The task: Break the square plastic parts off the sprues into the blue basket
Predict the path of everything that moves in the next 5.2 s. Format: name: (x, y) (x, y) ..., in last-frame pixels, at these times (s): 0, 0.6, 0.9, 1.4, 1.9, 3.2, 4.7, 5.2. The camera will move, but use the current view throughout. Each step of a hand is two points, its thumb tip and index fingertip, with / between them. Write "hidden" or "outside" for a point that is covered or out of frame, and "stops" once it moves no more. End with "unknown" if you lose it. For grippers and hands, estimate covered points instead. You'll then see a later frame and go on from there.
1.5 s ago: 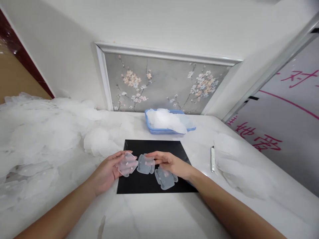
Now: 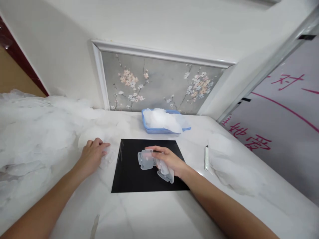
stack of translucent square plastic parts: (158, 166) (159, 166) (158, 167) (149, 171) (155, 178) (152, 168) hidden hidden
translucent square plastic part: hidden (110, 150) (125, 168) (126, 170) (135, 168) (94, 201) hidden hidden
left hand: (105, 149)/(110, 146) (117, 146)/(117, 147) (122, 149)/(132, 154) (118, 147)/(134, 153) (132, 164)/(136, 153) (123, 169)/(123, 184) unknown
right hand: (151, 153)/(146, 150) (155, 159)/(146, 149) (152, 153)/(148, 150) (141, 177)/(136, 164) (145, 164)/(144, 159) (143, 156)/(143, 152) unknown

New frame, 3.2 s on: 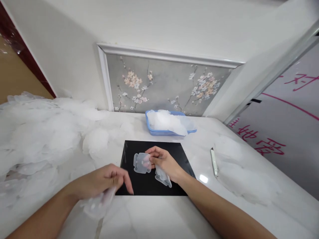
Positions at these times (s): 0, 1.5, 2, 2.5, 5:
translucent square plastic part: (98, 202) hidden hidden (132, 169) hidden

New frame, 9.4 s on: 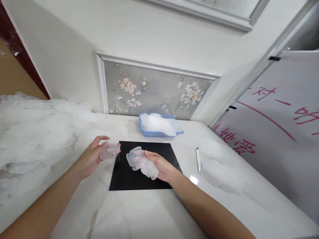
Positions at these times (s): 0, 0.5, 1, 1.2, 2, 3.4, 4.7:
blue plastic basket: (159, 127) (159, 127) (159, 127) (159, 127) (158, 125) outside hidden
stack of translucent square plastic parts: (144, 163) (143, 162) (149, 145) (158, 110) hidden hidden hidden
translucent square plastic part: (110, 152) (119, 167) (123, 164) (123, 160) (129, 163) hidden (143, 157)
left hand: (112, 140)/(110, 142) (129, 155)/(125, 163) (128, 155)/(127, 149) (126, 153)/(128, 149) (128, 159)/(133, 153) outside outside
right hand: (144, 150)/(136, 153) (145, 148)/(138, 156) (149, 138)/(147, 137) (160, 116)/(155, 114) (174, 124)/(173, 125) outside unknown

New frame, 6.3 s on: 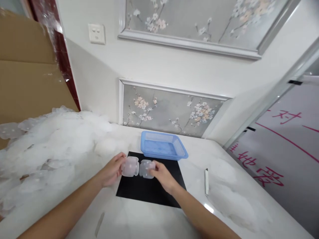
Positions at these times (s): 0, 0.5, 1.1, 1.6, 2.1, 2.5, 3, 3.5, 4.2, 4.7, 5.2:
translucent square plastic part: (147, 169) (157, 170) (159, 173) (159, 173) (166, 170) (160, 169) (160, 172) (160, 178) (163, 142) stops
translucent square plastic part: (130, 166) (141, 167) (143, 169) (142, 170) (143, 170) (141, 168) (141, 168) (142, 170) hidden hidden hidden
translucent square plastic part: hidden hidden hidden hidden hidden hidden hidden hidden (80, 194) (85, 181) (117, 182)
small heap of translucent plastic parts: hidden hidden hidden hidden hidden hidden hidden (108, 146) (108, 146) (103, 145) (136, 165)
left hand: (126, 156)/(124, 160) (137, 155)/(143, 159) (137, 155)/(142, 161) (135, 155)/(143, 162) (139, 169)/(144, 159) (143, 168)/(144, 166) (135, 156)/(143, 160) (138, 158)/(145, 161) (90, 187)/(98, 173) (100, 176)/(106, 172) (122, 163)/(125, 157)
right hand: (146, 169)/(148, 169) (162, 165)/(157, 163) (170, 158)/(158, 162) (164, 176)/(161, 160) (166, 164)/(163, 163) (171, 157)/(159, 160) (171, 158)/(159, 163) (160, 170)/(161, 172) (137, 153)/(135, 151) (108, 151)/(107, 143) (144, 181)/(141, 169)

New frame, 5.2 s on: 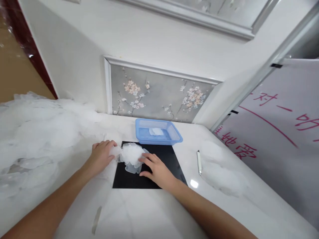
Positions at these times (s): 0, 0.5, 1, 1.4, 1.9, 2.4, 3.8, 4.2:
translucent square plastic part: (113, 177) (143, 174) (135, 165) (141, 164) (144, 162) (145, 161) (148, 169) (151, 174)
translucent square plastic part: hidden hidden (158, 158) (162, 166) (164, 163) (164, 163) (165, 167) (157, 173)
small heap of translucent plastic parts: (132, 156) (143, 147) stops
left hand: (115, 156)/(118, 149) (148, 175)/(144, 172) (142, 161)/(136, 157) (143, 153)/(144, 155) (138, 147)/(145, 150) (135, 144)/(145, 150) (146, 167)/(148, 155) (149, 174)/(154, 151)
right hand: (141, 172)/(138, 160) (144, 160)/(146, 155) (161, 154)/(165, 154) (166, 156)/(162, 157) (170, 148)/(163, 153) (170, 151)/(163, 153) (169, 160)/(164, 153) (156, 169)/(162, 168)

